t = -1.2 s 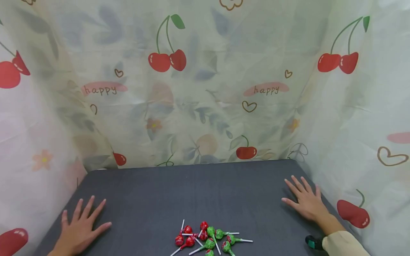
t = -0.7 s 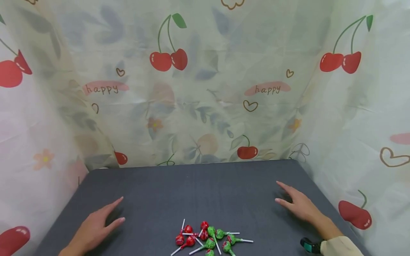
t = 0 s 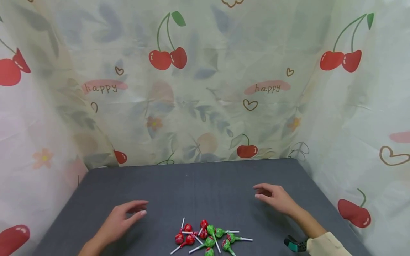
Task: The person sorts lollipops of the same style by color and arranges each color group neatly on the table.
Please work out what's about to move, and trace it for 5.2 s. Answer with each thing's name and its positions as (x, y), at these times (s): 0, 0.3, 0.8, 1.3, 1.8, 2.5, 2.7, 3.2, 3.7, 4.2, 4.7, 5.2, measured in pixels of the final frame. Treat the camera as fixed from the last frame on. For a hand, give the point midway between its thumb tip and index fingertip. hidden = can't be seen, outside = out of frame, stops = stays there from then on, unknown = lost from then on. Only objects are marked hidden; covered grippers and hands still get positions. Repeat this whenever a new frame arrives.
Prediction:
red lollipop: (180, 236) (180, 236) (180, 236) (180, 236) (180, 236) (180, 236) (180, 236) (181, 237) (180, 235) (175, 227) (169, 205) (165, 183)
left hand: (150, 204) (157, 208) (168, 214) (175, 219) (184, 223) (184, 228) (185, 231) (186, 235) (185, 234) (180, 226) (173, 203) (168, 179)
right hand: (252, 190) (247, 191) (238, 195) (229, 201) (215, 209) (201, 220) stops

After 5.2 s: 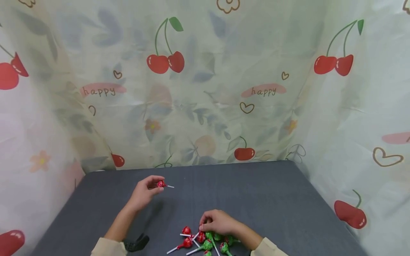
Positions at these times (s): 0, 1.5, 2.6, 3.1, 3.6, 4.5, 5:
red lollipop: (163, 185) (176, 190) (178, 192) (181, 192) (182, 188) stops
left hand: (166, 181) (181, 185) (179, 187) (182, 186) stops

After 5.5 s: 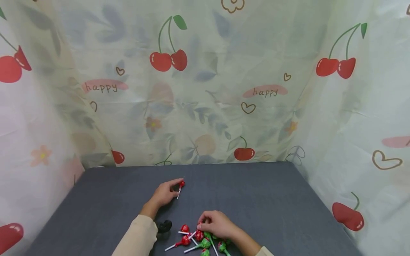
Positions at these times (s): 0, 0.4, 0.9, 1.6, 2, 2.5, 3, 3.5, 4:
red lollipop: (198, 229) (198, 229) (198, 229) (197, 227) (199, 223) (200, 203) (199, 187) (196, 183) (191, 185)
right hand: (199, 223) (199, 223) (199, 223) (198, 222) (198, 214) (199, 198) (197, 183) (194, 178) (190, 178)

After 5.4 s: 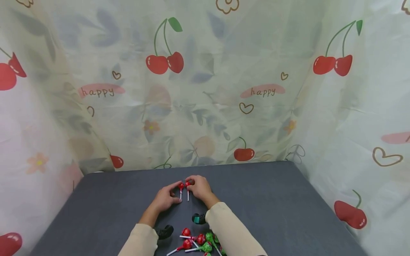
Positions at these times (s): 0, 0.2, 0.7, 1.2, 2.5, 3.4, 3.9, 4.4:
right hand: (187, 182) (188, 182) (188, 182) (188, 181) (194, 191) (192, 195) (187, 207) (185, 222)

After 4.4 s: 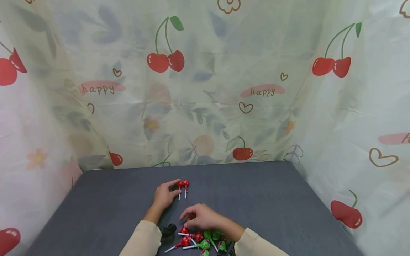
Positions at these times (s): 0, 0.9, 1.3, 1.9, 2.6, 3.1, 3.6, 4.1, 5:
red lollipop: (185, 231) (186, 231) (187, 228) (188, 211) (194, 188) (199, 185) (199, 184) (199, 185) (193, 185)
right hand: (183, 220) (185, 228) (186, 224) (187, 206) (192, 182) (198, 179) (199, 179) (198, 180) (193, 180)

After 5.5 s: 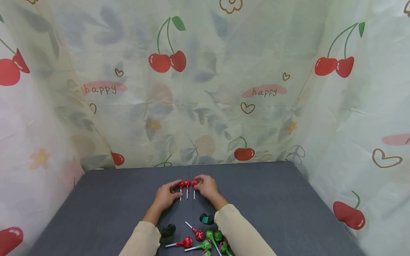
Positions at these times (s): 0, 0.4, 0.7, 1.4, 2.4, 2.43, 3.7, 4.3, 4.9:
right hand: (195, 181) (195, 181) (195, 181) (193, 181) (193, 181) (194, 181) (197, 197) (201, 230) (199, 233)

